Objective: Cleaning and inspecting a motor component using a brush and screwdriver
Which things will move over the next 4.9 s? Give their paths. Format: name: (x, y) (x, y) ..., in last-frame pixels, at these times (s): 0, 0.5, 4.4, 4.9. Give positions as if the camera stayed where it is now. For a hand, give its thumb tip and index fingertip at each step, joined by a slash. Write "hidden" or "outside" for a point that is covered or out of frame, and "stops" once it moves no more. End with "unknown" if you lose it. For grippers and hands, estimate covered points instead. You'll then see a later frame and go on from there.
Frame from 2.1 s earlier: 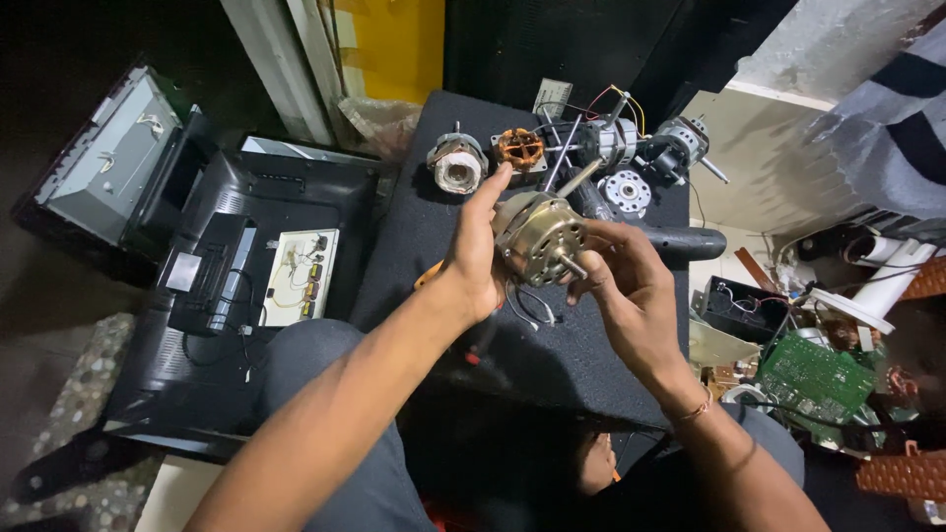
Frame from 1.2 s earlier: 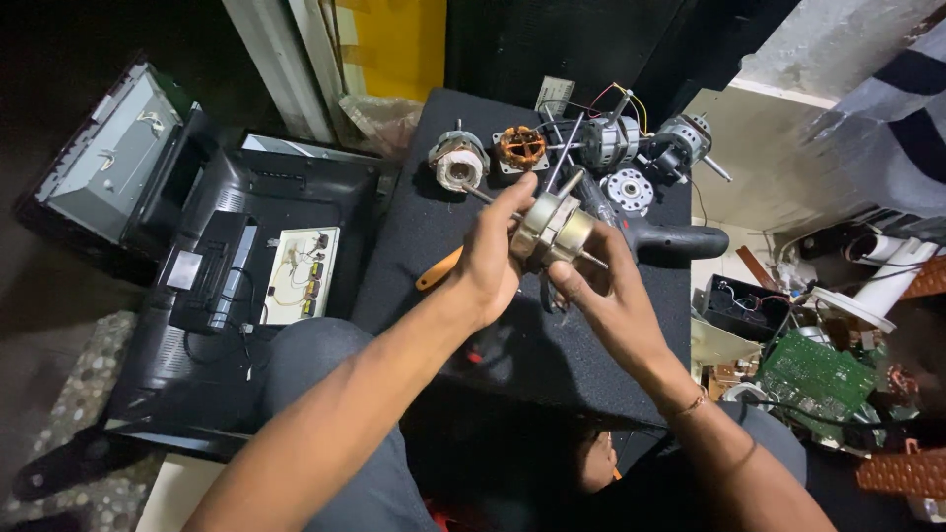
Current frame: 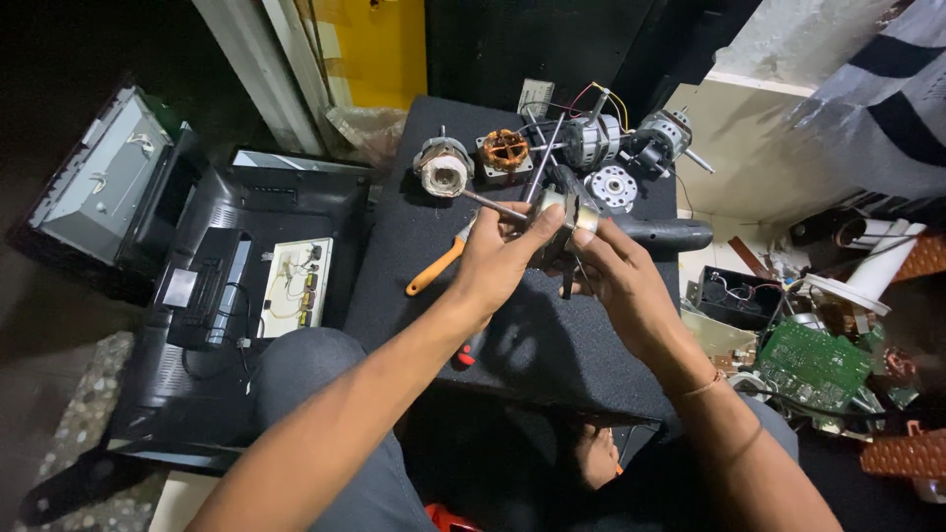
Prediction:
brass-colored fan motor: (565, 229) (556, 236) (545, 261) (545, 261)
left hand: (572, 215)/(537, 213) (544, 197)/(532, 221) unknown
right hand: (576, 231)/(563, 217) (573, 229)/(557, 222) outside/(395, 505) outside/(445, 501)

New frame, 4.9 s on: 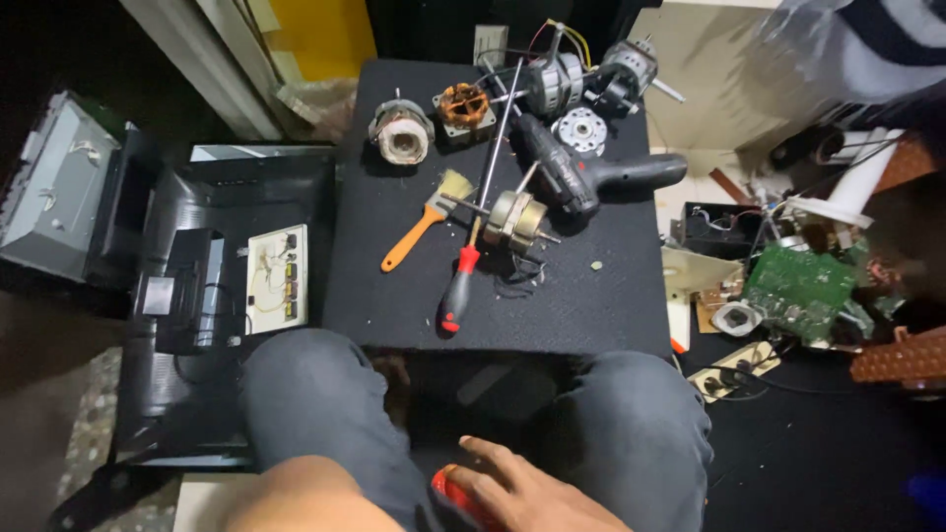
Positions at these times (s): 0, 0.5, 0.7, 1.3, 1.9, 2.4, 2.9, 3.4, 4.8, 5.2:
brass-colored fan motor: (514, 220) (514, 220) (514, 220) (528, 208) (513, 204) (534, 197) (539, 202) (538, 203) (533, 208) (528, 215)
orange-handled paintbrush: (427, 220) (427, 220) (427, 220) (427, 220) (427, 220) (438, 207) (447, 197) (454, 189) (418, 125) (493, 189)
right hand: (482, 510)/(455, 466) (575, 355)/(569, 275) (567, 274)/(568, 228) (528, 202)/(553, 195) (509, 243)/(511, 174) (516, 237)/(539, 179) (522, 225)/(542, 169) (522, 237)/(529, 188) (524, 211)/(526, 188) (520, 240)/(528, 186)

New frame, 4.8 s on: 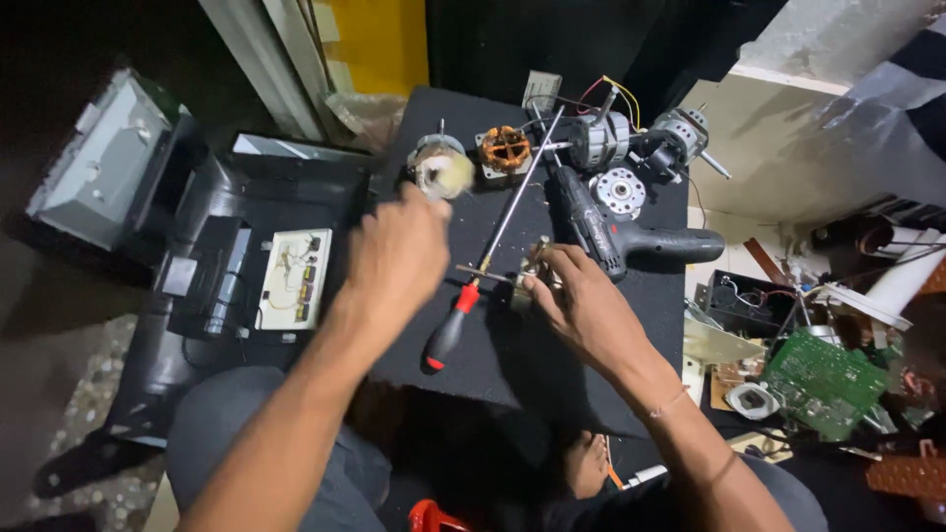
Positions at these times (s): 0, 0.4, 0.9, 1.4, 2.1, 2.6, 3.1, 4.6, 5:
brass-colored fan motor: (537, 282) (531, 288) (538, 284) (546, 289) (538, 295) (535, 304) (537, 306) (549, 286) (545, 290)
orange-handled paintbrush: (438, 186) (500, 259) (503, 290) (495, 282) (497, 266) (486, 275) (481, 274) (513, 253) (543, 235)
left hand: (446, 216)/(416, 210) (489, 274)/(480, 293) (494, 305)/(476, 326) (487, 300)/(469, 317) (476, 277)/(478, 286) (468, 280)/(472, 279) (466, 284)/(467, 277) (491, 267)/(497, 253) (523, 244)/(530, 219)
right hand: (527, 284)/(533, 259) (519, 311)/(535, 257) (519, 324)/(541, 246) (537, 332)/(556, 263) (533, 331)/(553, 269) (532, 347)/(558, 283) (530, 348)/(564, 282) (546, 329)/(562, 249) (550, 331)/(560, 266)

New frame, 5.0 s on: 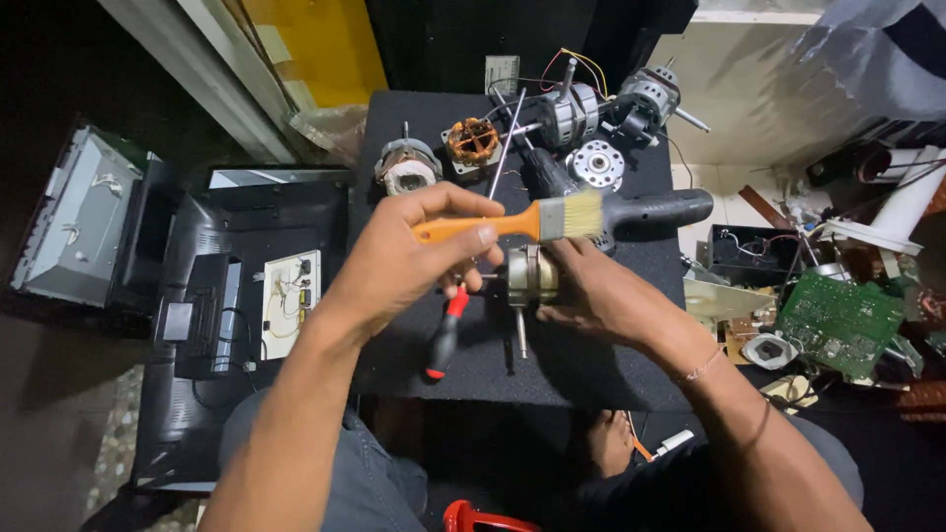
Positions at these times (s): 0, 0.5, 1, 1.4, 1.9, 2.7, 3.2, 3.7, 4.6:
brass-colored fan motor: (531, 276) (536, 278) (539, 279) (526, 275) (530, 279) (530, 277) (531, 277) (531, 273) (524, 254)
orange-handled paintbrush: (510, 223) (494, 241) (518, 240) (508, 201) (502, 231) (479, 217) (467, 202) (482, 214) (462, 209)
left hand: (489, 236)/(495, 209) (494, 211)/(488, 229) (524, 218)/(511, 236) (519, 179)/(506, 186) (504, 202)/(488, 233) (477, 192)/(467, 221) (478, 195)/(463, 221) (494, 204)/(483, 221) (464, 183)/(457, 221)
right hand: (542, 317)/(542, 250) (545, 316)/(542, 243) (546, 307)/(543, 242) (536, 309)/(535, 251) (541, 315)/(534, 246) (534, 322)/(529, 237) (534, 319)/(526, 235) (535, 318)/(528, 236) (523, 302)/(523, 222)

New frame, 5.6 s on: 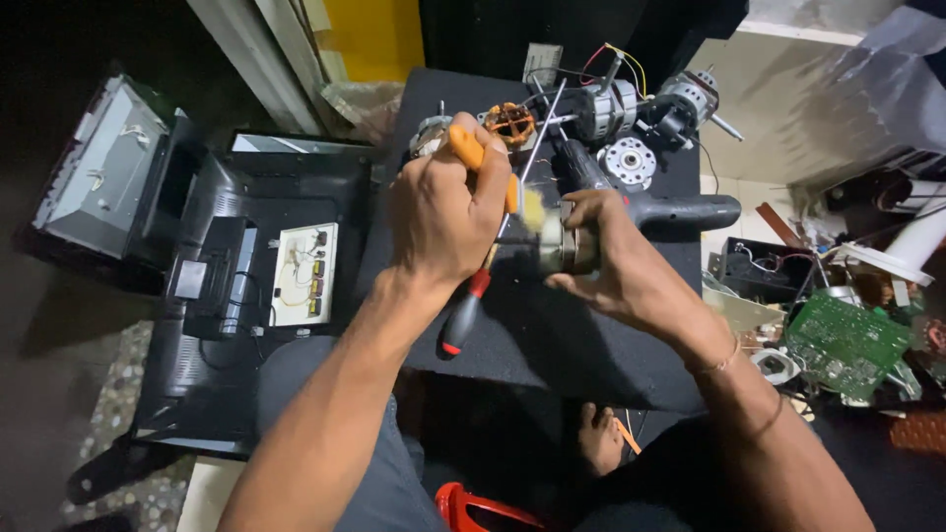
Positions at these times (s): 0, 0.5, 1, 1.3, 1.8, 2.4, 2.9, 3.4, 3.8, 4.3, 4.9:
brass-colored fan motor: (568, 239) (557, 256) (551, 265) (556, 267) (563, 260) (567, 259) (580, 260) (578, 264) (586, 264) (592, 248) (598, 251)
orange-handled paintbrush: (500, 180) (536, 198) (530, 193) (530, 185) (503, 175) (517, 178) (510, 186) (517, 191) (523, 196) (537, 212) (561, 221)
left hand: (497, 145)/(492, 174) (543, 159)/(531, 182) (544, 156)/(527, 177) (544, 154)/(528, 172) (523, 147)/(503, 174) (512, 145)/(501, 179) (530, 170)/(504, 194) (519, 154)/(507, 204) (529, 163)/(512, 214) (553, 186)/(532, 218) (576, 217)/(558, 230)
right hand: (553, 282)/(573, 213) (550, 304)/(563, 173) (546, 310)/(558, 171) (549, 317)/(557, 165) (556, 311)/(555, 186) (571, 308)/(558, 216) (584, 304)/(563, 211) (592, 308)/(558, 209) (610, 301)/(559, 222) (642, 267)/(580, 203) (622, 291)/(588, 212)

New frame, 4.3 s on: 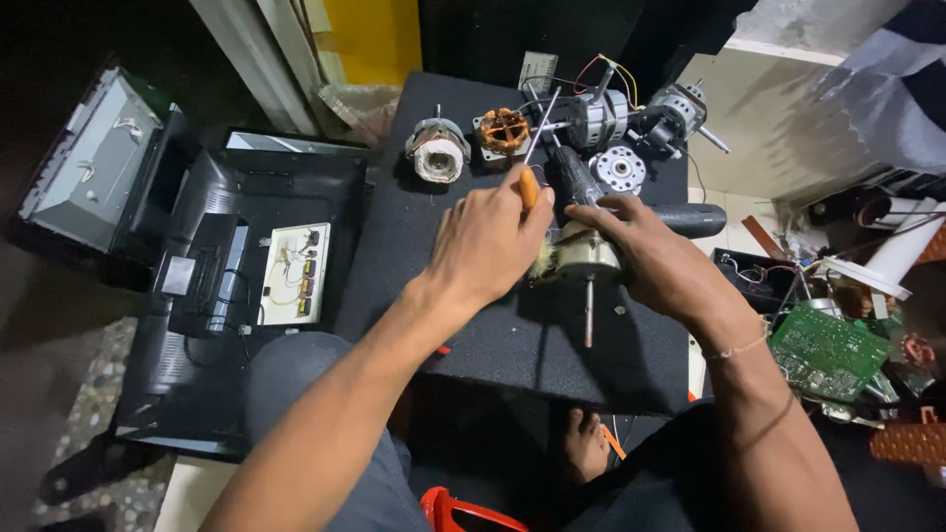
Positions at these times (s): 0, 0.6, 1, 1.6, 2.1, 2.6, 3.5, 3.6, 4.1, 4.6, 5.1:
brass-colored fan motor: (585, 256) (591, 258) (593, 268) stops
orange-handled paintbrush: (534, 217) (557, 227) (557, 227) (568, 252) (559, 240) (572, 244) (587, 248) (578, 246) (563, 243) stops
left hand: (551, 193)/(528, 223) (572, 223)/(554, 236) (572, 200)/(550, 223) (586, 243)/(555, 252) (578, 244)/(544, 253) (594, 243)/(563, 250) (604, 247)/(590, 248) (591, 245)/(569, 257) (572, 245)/(550, 251) (577, 240)/(556, 245) (579, 235)/(548, 248)
right hand: (634, 275)/(575, 211) (614, 298)/(583, 220) (633, 277)/(588, 243) (618, 280)/(590, 243) (622, 281)/(588, 233) (621, 284)/(597, 238) (627, 279)/(598, 236) (625, 281)/(593, 235) stops

